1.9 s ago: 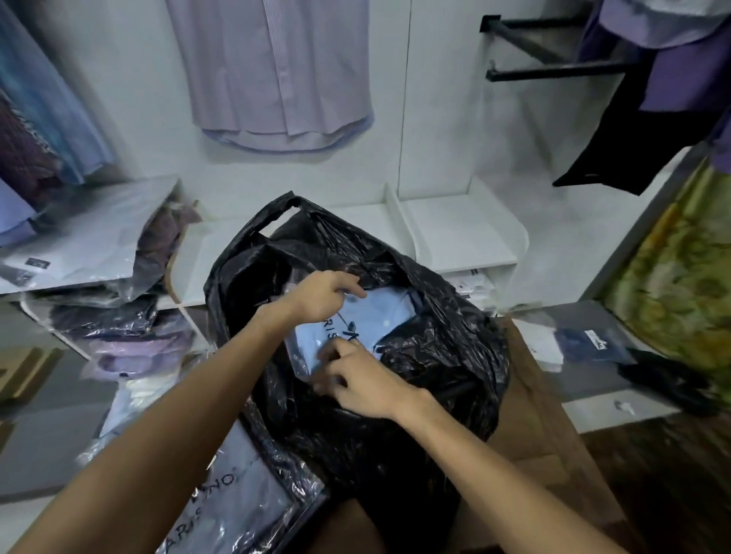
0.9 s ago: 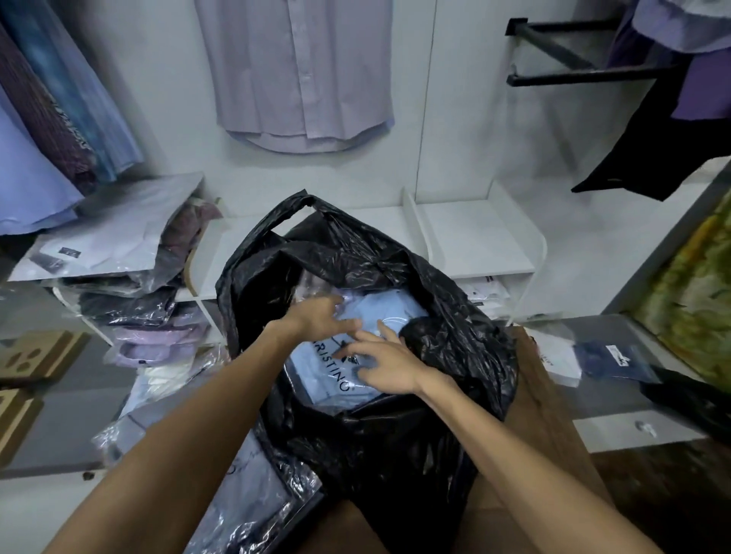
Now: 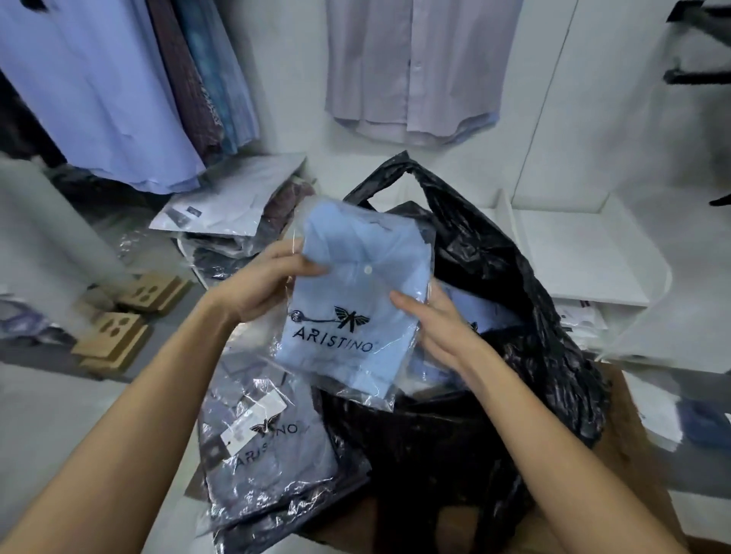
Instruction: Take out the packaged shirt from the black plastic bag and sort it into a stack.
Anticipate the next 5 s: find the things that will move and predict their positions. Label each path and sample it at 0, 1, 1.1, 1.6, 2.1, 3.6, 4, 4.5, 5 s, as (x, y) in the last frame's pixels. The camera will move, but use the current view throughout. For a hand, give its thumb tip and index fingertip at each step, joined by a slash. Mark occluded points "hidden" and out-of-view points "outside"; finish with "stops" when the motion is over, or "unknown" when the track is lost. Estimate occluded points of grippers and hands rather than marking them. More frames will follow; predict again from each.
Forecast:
packaged light blue shirt: (354, 299) (258, 424) (267, 424) (267, 424) (267, 424) (267, 424) (267, 424) (267, 424) hidden
packaged periwinkle blue shirt: (474, 320) (474, 320) (474, 320) (472, 341) (444, 346) (406, 282) (405, 241) (256, 332) (243, 431)
left hand: (326, 279)/(334, 269) (240, 383)/(206, 353) (258, 356)/(242, 328) (434, 312)/(449, 290) (429, 312)/(431, 244) (418, 227)/(409, 198) (341, 240)/(339, 248) (232, 323)/(228, 308) (232, 423)/(193, 400)
right hand: (390, 295)/(392, 277) (283, 380)/(281, 343) (290, 348)/(284, 327) (455, 371)/(463, 339) (452, 357)/(481, 321) (423, 252)/(460, 251) (428, 208)/(443, 226) (297, 323)/(307, 282) (285, 396)/(291, 354)

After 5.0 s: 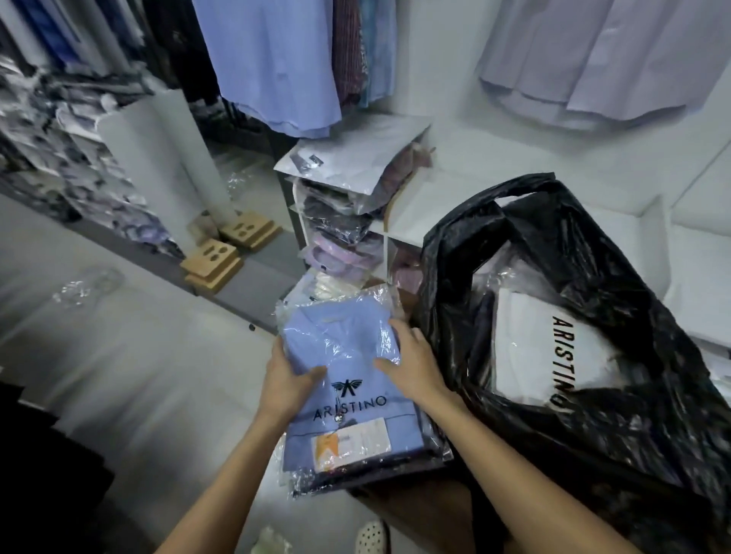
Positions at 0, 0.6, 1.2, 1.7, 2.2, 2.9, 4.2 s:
black plastic bag: (577, 383) (577, 383) (570, 361) (570, 362) (575, 416) (575, 416) (549, 350)
packaged periwinkle blue shirt: (346, 383) (433, 385) stops
packaged white collared shirt: (548, 354) (548, 354) (573, 363) (579, 380) (662, 306) outside outside
left hand: (327, 370)/(295, 338) (444, 322)/(446, 287) (600, 363)/(594, 304) (573, 373)/(579, 327) (542, 279)/(543, 252) (654, 244)/(671, 195) (620, 370)/(609, 380)
right hand: (378, 360)/(389, 322) (485, 322)/(490, 301) (692, 361)/(699, 305) (690, 356)/(685, 307) (705, 304)/outside outside outside

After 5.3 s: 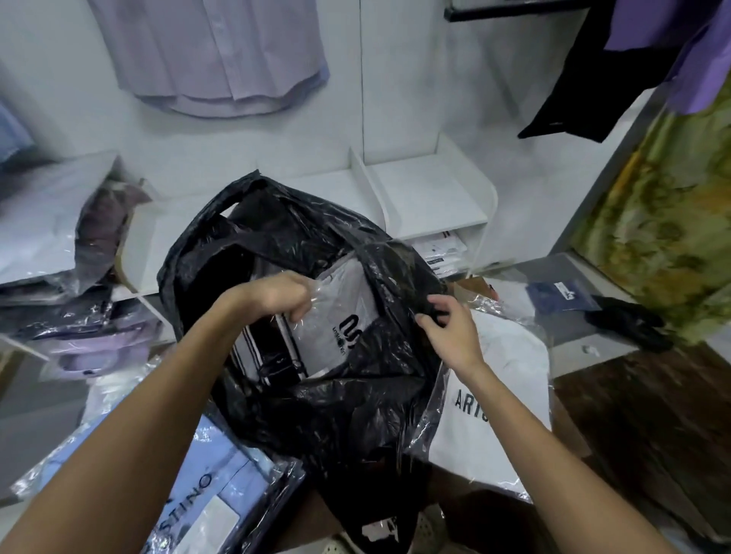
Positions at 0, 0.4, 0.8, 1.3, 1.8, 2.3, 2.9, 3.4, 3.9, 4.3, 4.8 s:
black plastic bag: (314, 354) (317, 378) (317, 378) (317, 378) (301, 334) (311, 349) (314, 335) (308, 359) stops
packaged gray striped shirt: (314, 320) (218, 254) (242, 238) (494, 346) (495, 381) (490, 394) stops
packaged navy STYLE shirt: hidden (312, 339) (312, 339) (312, 339) (312, 339) (322, 342) (318, 347) (263, 293) (282, 202) (335, 197) (432, 243)
left hand: (298, 319)/(305, 318) (195, 265)/(213, 248) (239, 244)/(250, 226) (463, 347)/(452, 307) (379, 293)/(373, 307) (341, 325)/(317, 289) (332, 328)/(334, 321) (235, 253)/(267, 237) (208, 225)/(237, 179) (285, 196)/(297, 181) (390, 188)/(396, 190)
right hand: (416, 315)/(425, 300) (325, 282)/(336, 268) (326, 246)/(333, 219) (507, 347)/(532, 338) (482, 355)/(499, 326) (342, 311)/(341, 274) (378, 304)/(374, 263) (343, 277)/(345, 239) (362, 217)/(370, 192) (392, 152)/(393, 140) (477, 243)/(481, 221)

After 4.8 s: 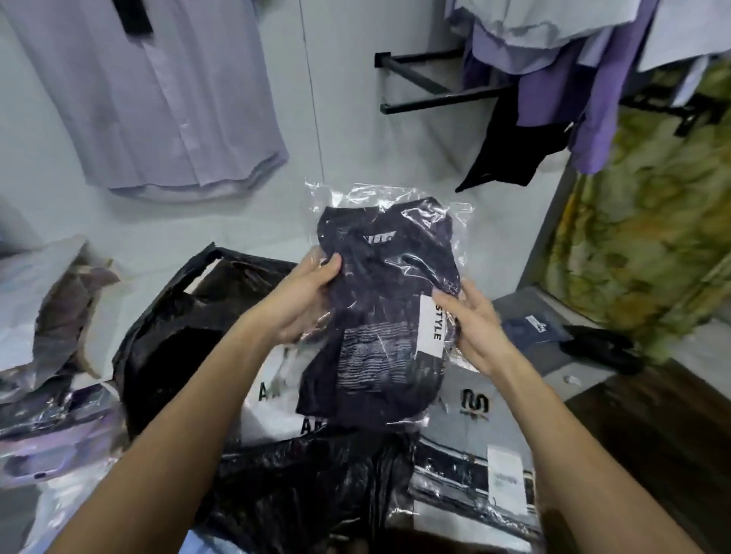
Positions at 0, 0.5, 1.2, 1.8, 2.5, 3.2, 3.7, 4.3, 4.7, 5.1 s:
packaged white collared shirt: (435, 496) (435, 496) (503, 491) (501, 489) (232, 482) outside outside outside outside hidden
packaged navy STYLE shirt: (383, 308) (469, 420) (477, 430) (486, 419) (209, 337) outside outside outside stops
flat white Aristino shirt packet: (274, 400) (274, 400) (274, 400) (274, 400) (274, 400) (274, 400) (274, 400) (274, 400) (266, 384) (264, 294)
left hand: (345, 258)/(350, 258) (448, 405)/(440, 392) (460, 397)/(416, 404) (477, 405)/(450, 401) (171, 319)/(150, 335) outside outside outside (181, 394)/(170, 375) (229, 337)/(219, 338)
right hand: (430, 299)/(432, 278) (499, 407)/(507, 399) (498, 410)/(507, 424) (503, 414)/(504, 414) (235, 334)/(244, 313) outside/(145, 499) outside/(152, 458) (273, 381)/(262, 364) (295, 382)/(300, 374) (268, 226)/(278, 224)

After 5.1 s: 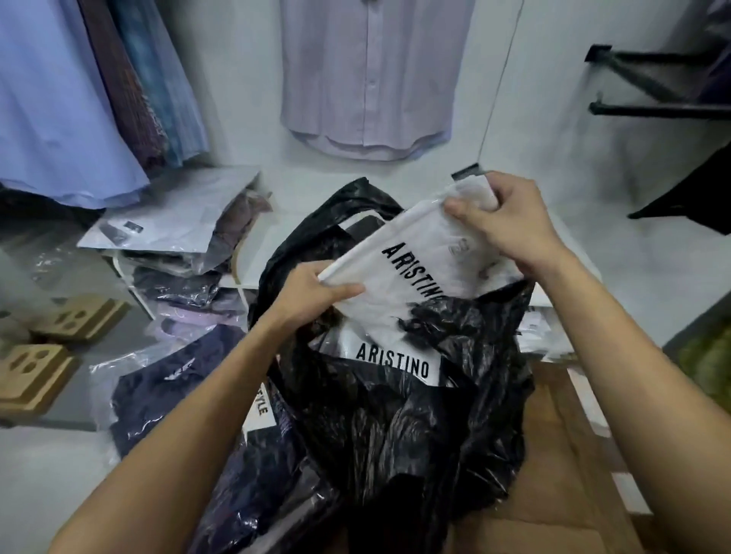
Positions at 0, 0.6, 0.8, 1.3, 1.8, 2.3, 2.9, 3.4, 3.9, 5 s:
black plastic bag: (394, 371) (394, 371) (394, 371) (394, 371) (408, 339) (404, 350) (387, 368) (385, 357) (376, 390) (376, 390)
flat white Aristino shirt packet: (413, 263) (469, 246) (474, 277) (563, 461) (536, 463) (546, 467) stops
bunch of black-topped white shirt packets: (388, 356) (388, 356) (388, 356) (388, 356) (388, 356) (388, 356) (388, 356) (388, 356) (390, 332) (395, 349)
left hand: (364, 291)/(353, 288) (416, 242)/(418, 237) (475, 278)/(476, 269) (483, 444)/(481, 454) (480, 339)/(498, 331) (468, 277)/(470, 294) (363, 309)/(383, 250) (359, 223)/(368, 226) (387, 294)/(388, 291) (377, 343)/(356, 336)
right hand: (444, 200)/(452, 200) (568, 234)/(578, 238) (571, 310)/(566, 329) (590, 465)/(581, 446) (564, 463)/(585, 441) (454, 297)/(454, 281) (448, 310)/(434, 247) (468, 252)/(465, 259) (414, 296)/(414, 286) (409, 349)/(426, 340)

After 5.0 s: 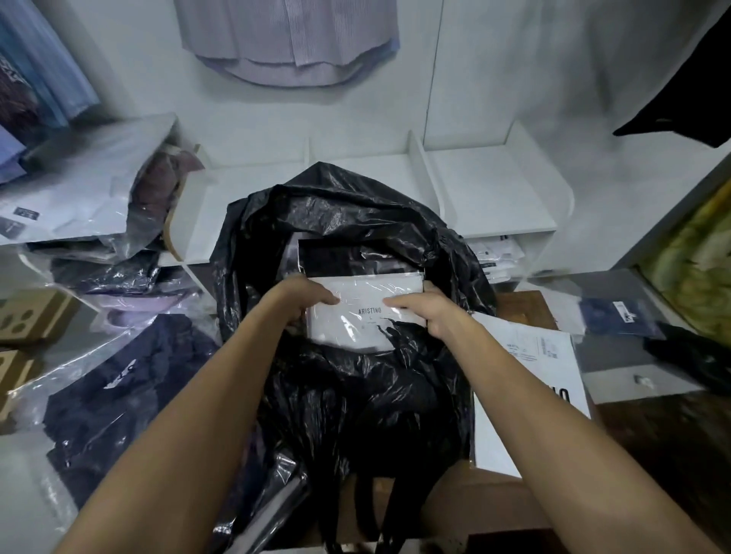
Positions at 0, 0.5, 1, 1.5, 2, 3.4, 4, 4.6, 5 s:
bunch of black-topped white shirt packets: (363, 308) (348, 258) (392, 179) (531, 346) (530, 394) stops
black-topped white shirt packet: hidden hidden (358, 311) (358, 311) (358, 311) (359, 285) (389, 239) (538, 380) (539, 395)
left hand: (342, 305)/(320, 300) (312, 247)/(311, 223) (350, 191)/(333, 172) (519, 344)/(491, 277) (524, 390)/(510, 344) (324, 287)/(323, 259) (339, 260)/(336, 244) (496, 367)/(490, 347) (494, 385)/(468, 347)
right hand: (378, 306)/(396, 291) (385, 252)/(387, 239) (433, 197)/(441, 190) (572, 316)/(575, 329) (564, 364)/(597, 368) (382, 285)/(380, 264) (409, 270)/(416, 246) (567, 361)/(573, 361) (578, 372)/(595, 381)

